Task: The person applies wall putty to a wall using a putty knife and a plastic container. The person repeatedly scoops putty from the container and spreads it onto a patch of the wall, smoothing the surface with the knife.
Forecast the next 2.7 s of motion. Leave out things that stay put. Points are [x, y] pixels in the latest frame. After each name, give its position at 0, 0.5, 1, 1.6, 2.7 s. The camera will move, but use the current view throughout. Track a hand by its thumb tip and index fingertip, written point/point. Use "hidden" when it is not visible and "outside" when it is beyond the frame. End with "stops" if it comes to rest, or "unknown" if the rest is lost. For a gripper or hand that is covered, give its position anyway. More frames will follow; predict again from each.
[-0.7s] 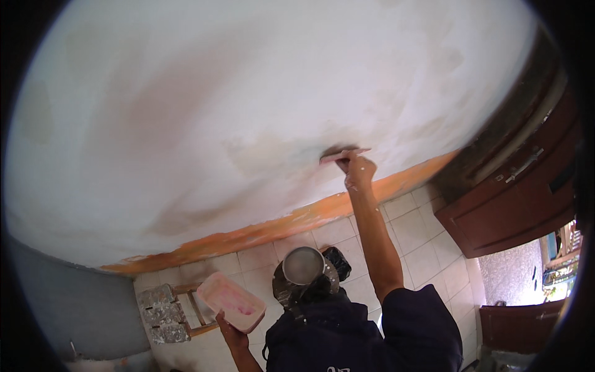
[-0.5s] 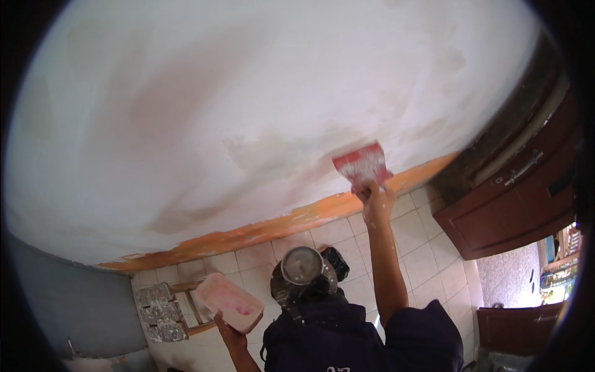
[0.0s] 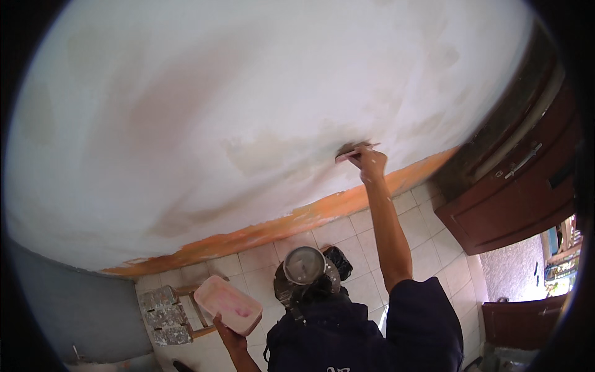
red putty knife: [356, 153] [346, 162] [376, 221] [374, 250] [302, 283]
pink plastic container: [229, 305] [231, 302] [267, 276] [316, 260] [312, 271]
left hand: [217, 314]/[222, 303] [220, 312]/[226, 300] [249, 289]/[262, 278] [302, 281]/[301, 251] [299, 295]/[296, 264]
right hand: [362, 149]/[359, 152] [355, 167]/[353, 166] [390, 238]/[383, 231] [389, 263]/[390, 249] [312, 297]/[320, 295]

